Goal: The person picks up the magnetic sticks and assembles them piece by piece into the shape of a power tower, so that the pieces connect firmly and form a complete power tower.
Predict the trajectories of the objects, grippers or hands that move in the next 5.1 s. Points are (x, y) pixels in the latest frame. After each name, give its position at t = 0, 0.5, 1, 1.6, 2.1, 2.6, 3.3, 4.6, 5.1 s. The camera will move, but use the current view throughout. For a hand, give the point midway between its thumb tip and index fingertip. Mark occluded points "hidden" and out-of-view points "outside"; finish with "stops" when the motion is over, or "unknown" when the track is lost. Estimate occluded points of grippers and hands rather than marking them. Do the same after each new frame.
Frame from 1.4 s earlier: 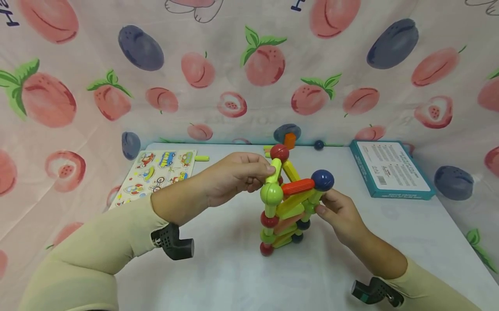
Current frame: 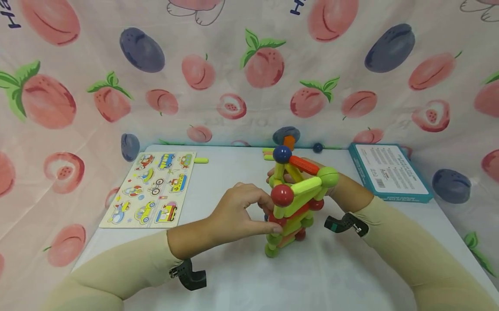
short lime-green magnetic stick: (201, 160) (201, 160) (202, 160) (235, 161) (275, 173) (282, 173) (282, 175) (278, 180) (278, 180)
left hand: (279, 219) (242, 180) (202, 160) (236, 163) (274, 175) (278, 173) (273, 178) (271, 161) (275, 163)
right hand: (279, 176) (319, 171) (318, 199) (318, 198) (317, 199) (317, 199) (312, 192) (307, 190) (307, 189)

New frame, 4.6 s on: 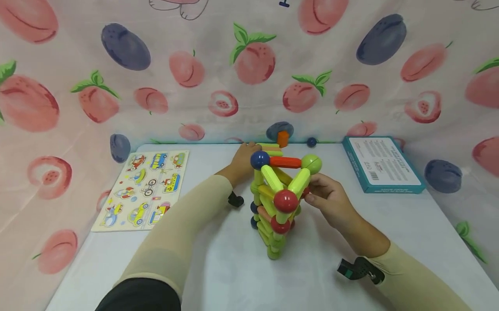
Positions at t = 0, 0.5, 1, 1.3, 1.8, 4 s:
long lime-green magnetic stick: (274, 154) (266, 153) (262, 113) (269, 126) (269, 135) hidden
long peach magnetic stick: (271, 149) (271, 149) (271, 149) (271, 149) (271, 149) (294, 137)
left hand: (265, 158) (269, 160) (263, 128) (266, 137) (264, 145) (258, 184)
right hand: (301, 187) (301, 186) (301, 187) (301, 187) (301, 186) (295, 144)

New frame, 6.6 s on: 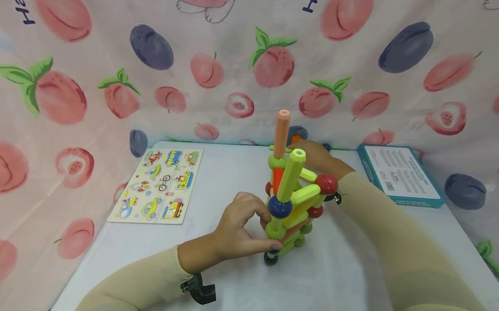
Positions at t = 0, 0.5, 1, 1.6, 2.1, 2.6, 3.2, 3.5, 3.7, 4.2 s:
long peach magnetic stick: (281, 134) (281, 134) (281, 134) (282, 134) (281, 133) (282, 133) (288, 132) (296, 133) (295, 132) (293, 142)
long lime-green magnetic stick: (272, 148) (274, 137) (277, 124) (334, 153) stops
dark blue magnetic ball: (326, 147) (326, 147) (326, 147) (326, 147) (326, 147) (324, 148) (318, 117) (321, 93) (309, 107) (312, 115)
left hand: (277, 232) (275, 231) (275, 231) (275, 231) (264, 163) (283, 149) (289, 140) (297, 137) (295, 134) (298, 124)

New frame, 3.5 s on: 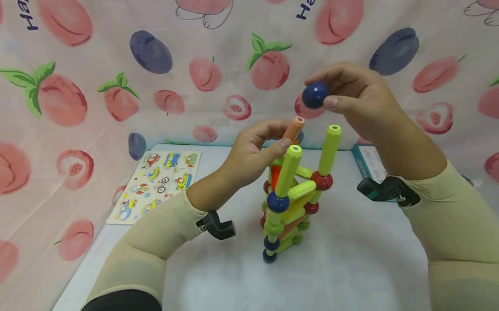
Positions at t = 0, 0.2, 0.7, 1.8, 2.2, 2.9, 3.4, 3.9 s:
magnetic stick-and-ball tower: (289, 210) (289, 210) (289, 210) (289, 210) (289, 210) (289, 204) (285, 160) hidden
short lime-green magnetic stick: (304, 172) (304, 172) (304, 172) (304, 172) (304, 172) (300, 170) (292, 127) hidden
short lime-green magnetic stick: (302, 189) (302, 189) (302, 189) (302, 189) (302, 189) (299, 189) (289, 139) hidden
long lime-green magnetic stick: (288, 171) (288, 171) (288, 171) (289, 166) (289, 167) (286, 165) (280, 113) hidden
long peach magnetic stick: (292, 133) (291, 132) (289, 141) (284, 144) (284, 144) (282, 145) (285, 109) hidden
long lime-green magnetic stick: (329, 150) (329, 150) (328, 150) (314, 156) (313, 156) (311, 156) (302, 111) hidden
dark blue magnetic ball: (315, 95) (304, 107) (307, 116) (304, 126) (304, 126) (300, 126) (294, 81) hidden
left hand: (292, 137) (291, 134) (294, 124) (290, 166) (267, 176) (266, 254) (264, 205) unknown
right hand: (315, 95) (306, 107) (329, 131) (319, 152) (322, 158) (293, 229) (295, 198) unknown

